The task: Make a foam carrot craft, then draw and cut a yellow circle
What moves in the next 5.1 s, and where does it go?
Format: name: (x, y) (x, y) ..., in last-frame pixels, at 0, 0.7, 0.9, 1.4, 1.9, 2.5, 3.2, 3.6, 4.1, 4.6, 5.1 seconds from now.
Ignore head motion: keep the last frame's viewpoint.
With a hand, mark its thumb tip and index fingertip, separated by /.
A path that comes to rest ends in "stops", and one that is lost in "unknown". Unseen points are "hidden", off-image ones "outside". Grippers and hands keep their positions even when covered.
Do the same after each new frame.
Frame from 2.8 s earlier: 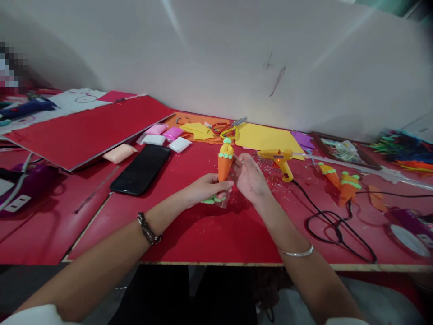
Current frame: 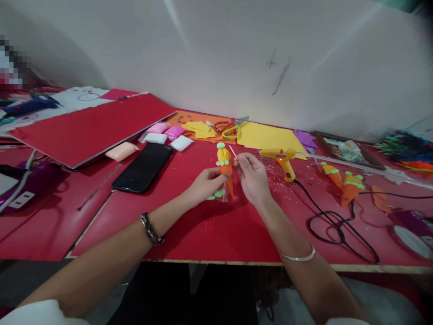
right hand: (240, 158)/(236, 159) (239, 158)/(240, 153) (243, 156)/(242, 152) (247, 153)/(243, 155) (245, 155)/(244, 155) (239, 158)/(240, 151) (234, 162)/(235, 158) (234, 161)/(234, 155) (233, 162)/(226, 156) (232, 162)/(229, 156) (231, 162)/(231, 154)

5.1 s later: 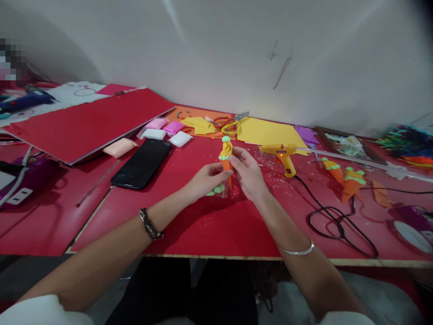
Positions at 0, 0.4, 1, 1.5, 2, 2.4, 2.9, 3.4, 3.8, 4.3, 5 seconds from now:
orange foam carrot with yellow and green top: (227, 162) (218, 155) (214, 154) (216, 153) (211, 156) (212, 155) (218, 150) (228, 150) (229, 151) (222, 157) (216, 153)
left hand: (235, 172)/(234, 175) (225, 163)/(226, 166) (223, 160)/(226, 163) (222, 157)/(230, 163) (221, 158)/(229, 165) (217, 159)/(221, 164) (226, 164)/(229, 171) (223, 155)/(218, 175) (228, 161)/(224, 175) (231, 170)/(232, 172) (228, 167)/(227, 176)
right hand: (230, 157)/(231, 150) (231, 157)/(225, 153) (225, 165)/(218, 156) (225, 167)/(221, 160) (221, 169)/(216, 162) (222, 168)/(217, 168) (238, 153)/(234, 149) (245, 149)/(241, 150) (239, 153)/(240, 150) (232, 158)/(233, 157) (235, 155)/(231, 150)

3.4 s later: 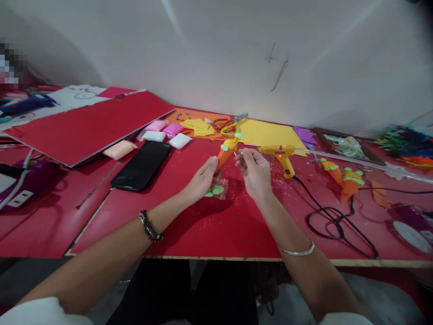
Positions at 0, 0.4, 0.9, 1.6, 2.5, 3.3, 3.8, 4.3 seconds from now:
orange foam carrot with yellow and green top: (227, 152) (228, 153) (221, 158) (215, 154) (220, 159) (223, 161) stops
left hand: (222, 157)/(217, 177) (226, 162)/(223, 176) (230, 172)/(231, 174) (227, 168)/(226, 177) (232, 171)/(229, 186) (233, 176)/(229, 189) stops
right hand: (243, 150)/(240, 152) (238, 154)/(239, 151) (231, 159)/(232, 158) (234, 157)/(229, 151) (231, 159)/(227, 154) (231, 158)/(231, 147) stops

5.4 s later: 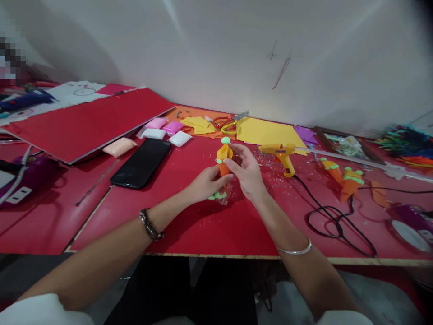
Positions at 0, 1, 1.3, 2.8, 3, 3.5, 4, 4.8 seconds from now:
orange foam carrot with yellow and green top: (225, 162) (217, 155) (199, 146) (202, 149) (200, 148) (205, 148) (205, 148) (208, 146)
clear bag of green clay: (218, 195) (218, 195) (207, 184) (210, 179) (208, 179) (210, 179) stops
left hand: (234, 176)/(230, 180) (228, 168)/(225, 175) (213, 154)/(211, 162) (215, 154)/(216, 166) (214, 153)/(215, 165) (216, 154)/(216, 168) stops
right hand: (226, 160)/(230, 147) (236, 153)/(233, 153) (223, 176)/(223, 183) (212, 178)/(211, 180) (219, 168)/(217, 169) (228, 157)/(227, 157) (229, 156)/(228, 162) (227, 160)/(228, 154)

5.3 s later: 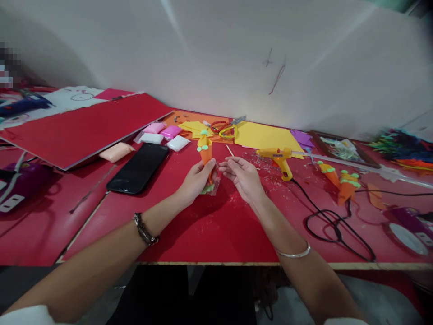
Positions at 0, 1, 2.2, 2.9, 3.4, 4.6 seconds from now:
orange foam carrot with yellow and green top: (206, 151) (207, 151) (217, 161) (223, 167) stops
clear bag of green clay: (210, 186) (211, 186) (215, 198) stops
left hand: (216, 160)/(216, 171) (218, 161)/(218, 173) (230, 179)/(226, 176) (235, 186)/(230, 184) stops
right hand: (229, 160)/(229, 161) (234, 158)/(229, 158) (233, 159)/(232, 153) (230, 161)/(226, 157) (230, 160)/(226, 148) (229, 160)/(227, 150)

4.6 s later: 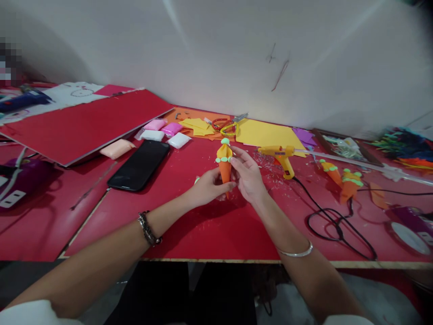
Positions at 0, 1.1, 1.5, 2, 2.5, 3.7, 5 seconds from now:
orange foam carrot with yellow and green top: (225, 163) (188, 146) (191, 146) (193, 147) (200, 147) (205, 146) (228, 154)
clear bag of green clay: (219, 197) (202, 181) (203, 181) (204, 183) (207, 183) (209, 186) (190, 179)
left hand: (237, 184)/(233, 182) (205, 152)/(205, 152) (208, 154)/(208, 154) (210, 155)/(209, 158) (215, 159)/(213, 161) (219, 162)/(218, 164) (224, 166)/(218, 174)
right hand: (231, 158)/(228, 148) (217, 176)/(209, 172) (209, 180)/(206, 178) (208, 182)/(206, 179) (225, 162)/(220, 162) (226, 161)/(225, 163) (234, 157)/(233, 160)

